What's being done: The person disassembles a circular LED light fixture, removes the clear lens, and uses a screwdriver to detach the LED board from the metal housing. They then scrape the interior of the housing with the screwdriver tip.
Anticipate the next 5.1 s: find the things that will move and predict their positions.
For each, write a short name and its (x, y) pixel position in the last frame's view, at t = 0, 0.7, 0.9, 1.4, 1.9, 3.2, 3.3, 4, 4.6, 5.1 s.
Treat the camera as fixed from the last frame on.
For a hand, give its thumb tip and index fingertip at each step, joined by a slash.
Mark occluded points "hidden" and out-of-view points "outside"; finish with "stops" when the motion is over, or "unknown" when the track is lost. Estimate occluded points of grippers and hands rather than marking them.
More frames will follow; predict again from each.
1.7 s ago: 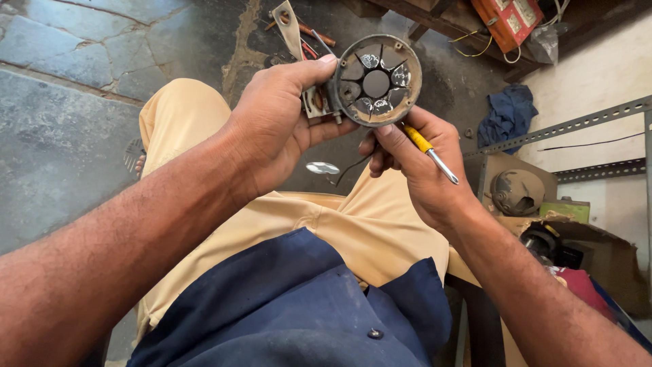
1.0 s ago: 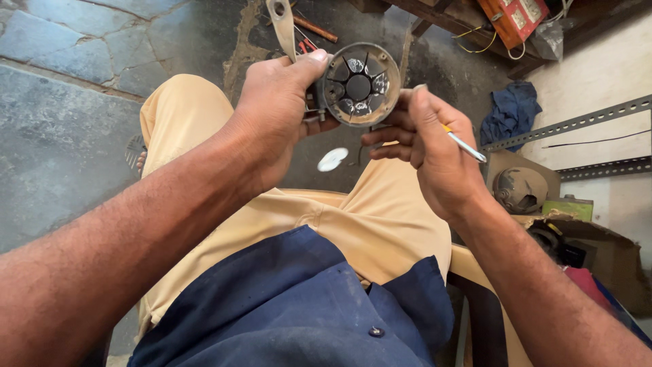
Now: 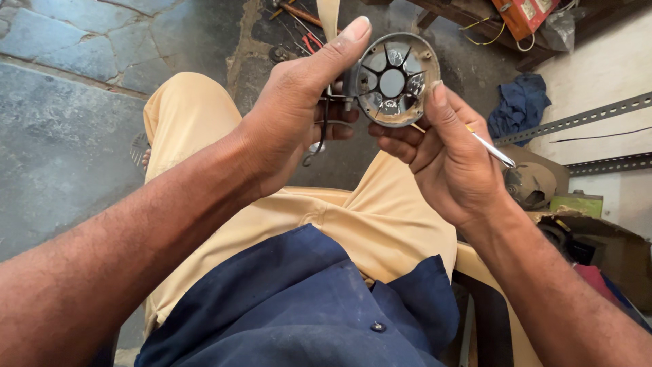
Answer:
round metal light housing with bracket: (393, 80) (419, 101) (421, 96) (376, 85) (363, 86) (356, 64) (357, 62) (352, 61) (361, 62) (358, 60)
yellow-handled screwdriver: (475, 137) (483, 125) (487, 122) (450, 134) (440, 132) (443, 136) (455, 123) (450, 121) (450, 129) (433, 142)
left hand: (352, 38)/(376, 80) (368, 91)/(394, 61) (387, 108)/(391, 60) outside/(366, 33) (328, 19)/(346, 61) (333, 42)/(346, 65) (339, 45)/(348, 69) (329, 41)/(352, 53) (342, 52)/(357, 63) (350, 54)/(359, 45)
right hand: (444, 88)/(401, 88) (435, 87)/(444, 63) (433, 92)/(447, 65) (417, 104)/(401, 110) (413, 99)/(382, 107) (411, 106)/(401, 109) (418, 94)/(410, 106) (411, 102)/(406, 95) (412, 102)/(407, 103) (403, 113)/(393, 117)

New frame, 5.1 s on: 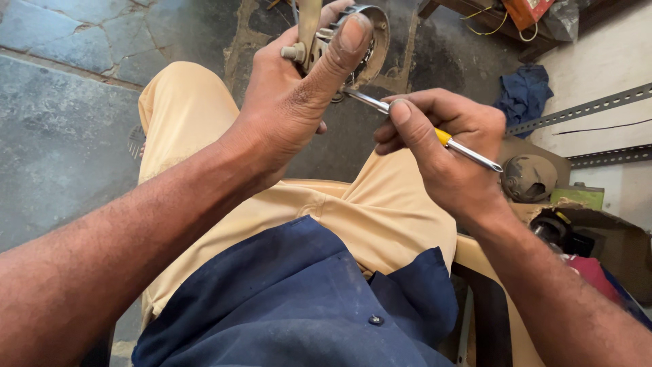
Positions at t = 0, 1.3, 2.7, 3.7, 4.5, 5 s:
round metal light housing with bracket: (361, 48) (364, 50) (363, 53) (376, 67) (362, 81) (332, 86)
yellow-handled screwdriver: (436, 135) (436, 139) (441, 141) (432, 143) (455, 127) (419, 155)
left hand: (353, 40)/(361, 33) (351, 39)/(357, 58) outside/(345, 55) outside/(360, 63) (360, 17)/(345, 89) (356, 13)/(338, 74)
right hand: (406, 105)/(395, 109) (401, 106)/(402, 116) (403, 115)/(393, 107) (399, 122)/(395, 95) (424, 85)/(414, 99) (381, 129)/(384, 112)

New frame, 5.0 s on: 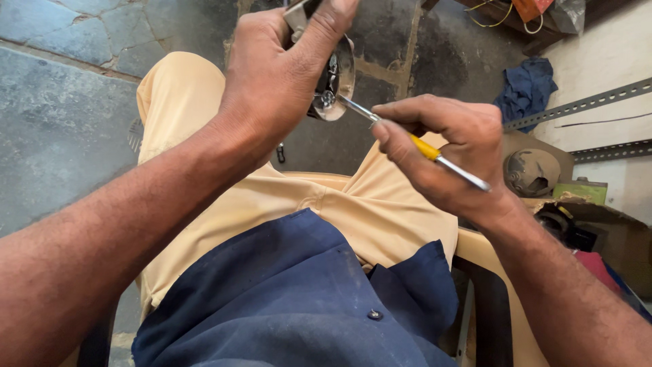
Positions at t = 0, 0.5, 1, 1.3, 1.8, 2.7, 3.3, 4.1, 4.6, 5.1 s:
round metal light housing with bracket: (330, 76) (333, 66) (332, 61) (334, 58) (335, 49) (332, 61) (338, 62) (334, 56) (331, 53) (331, 83)
yellow-handled screwdriver: (420, 147) (425, 140) (421, 135) (435, 136) (439, 128) (433, 134) (444, 126) (427, 124) (409, 140) (424, 141)
left hand: outside/(336, 65) outside/(343, 35) outside/(344, 37) outside/(348, 34) outside/(342, 12) outside/(348, 21) outside/(350, 23) outside/(357, 13) outside/(349, 16) (356, 1)/(347, 46)
right hand: (381, 121)/(384, 103) (386, 115)/(384, 107) (378, 125)/(374, 103) (389, 112)/(378, 114) (396, 105)/(385, 97) (385, 119)/(371, 112) (402, 104)/(391, 79) (417, 101)/(375, 97) (373, 138)/(364, 98) (384, 123)/(374, 90)

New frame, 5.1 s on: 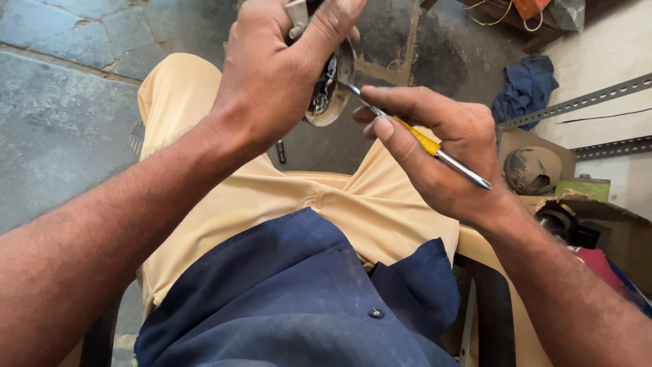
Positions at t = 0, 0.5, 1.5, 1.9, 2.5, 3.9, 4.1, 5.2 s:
round metal light housing with bracket: (326, 82) (320, 86) (315, 86) (317, 86) (313, 86) (342, 44) (342, 45) (347, 48)
yellow-handled screwdriver: (420, 139) (419, 141) (429, 135) (434, 126) (435, 130) (438, 128) (434, 128) (432, 115)
left hand: outside/(342, 44) outside/(345, 51) outside/(338, 65) outside/(337, 61) outside/(344, 36) outside/(348, 7) (334, 4)/(349, 14) (337, 25)/(352, 20)
right hand: (380, 121)/(369, 88) (379, 122)/(366, 96) (383, 119)/(374, 103) (388, 114)/(379, 97) (393, 110)/(380, 98) (397, 107)/(380, 84) (406, 104)/(377, 81) (420, 93)/(372, 80)

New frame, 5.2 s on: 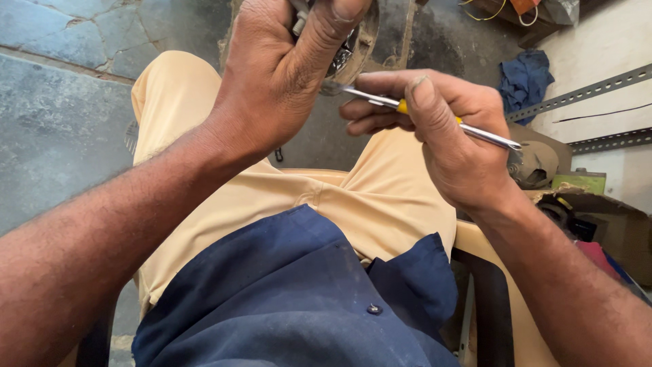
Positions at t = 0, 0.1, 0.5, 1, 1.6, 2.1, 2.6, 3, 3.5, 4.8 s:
round metal light housing with bracket: (345, 48) (345, 47) (340, 43) (332, 45) (319, 63) (318, 62) (316, 58) (319, 55) (321, 64) (324, 62)
yellow-handled screwdriver: (430, 114) (441, 111) (446, 113) (430, 135) (422, 138) (426, 135) (425, 136) (410, 130) (403, 144) (416, 135)
left hand: (334, 24)/(350, 20) (338, 16)/(349, 15) (333, 5)/(343, 19) outside/(323, 26) outside/(319, 19) outside/(313, 34) outside/(315, 17) outside/(316, 19) outside/(317, 30) outside/(309, 42)
right hand: (419, 92)/(370, 79) (430, 79)/(386, 74) (413, 93)/(386, 71) (389, 110)/(373, 73) (384, 116)/(370, 100) (385, 112)/(371, 110) (386, 113)/(371, 107) (370, 128)/(367, 91) (368, 134)/(359, 100) (376, 124)/(356, 117)

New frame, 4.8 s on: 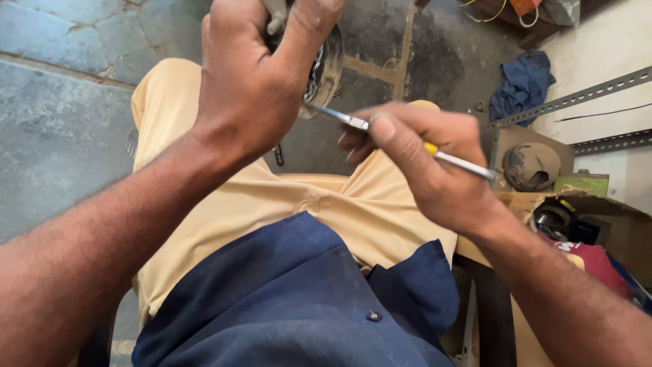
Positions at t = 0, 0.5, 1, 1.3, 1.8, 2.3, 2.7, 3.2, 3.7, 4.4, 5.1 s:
yellow-handled screwdriver: (413, 142) (400, 148) (407, 147) (405, 149) (412, 134) (408, 145) (416, 140) (420, 133) (425, 126) (413, 136) (426, 136)
left hand: outside/(305, 49) (323, 3)/(313, 38) (324, 4)/(309, 39) outside/(310, 36) (316, 4)/(318, 25) outside/(321, 32) outside/(318, 37) (321, 7)/(321, 37) outside/(304, 59) outside/(316, 45) outside/(321, 29)
right hand: (372, 130)/(352, 123) (365, 133)/(363, 105) (374, 130)/(354, 128) (369, 138)/(359, 119) (390, 121)/(360, 119) (372, 128)/(368, 109) (384, 118)/(367, 115) (385, 111)/(361, 117) (388, 107)/(366, 106) (391, 115)/(353, 125) (408, 113)/(375, 108)

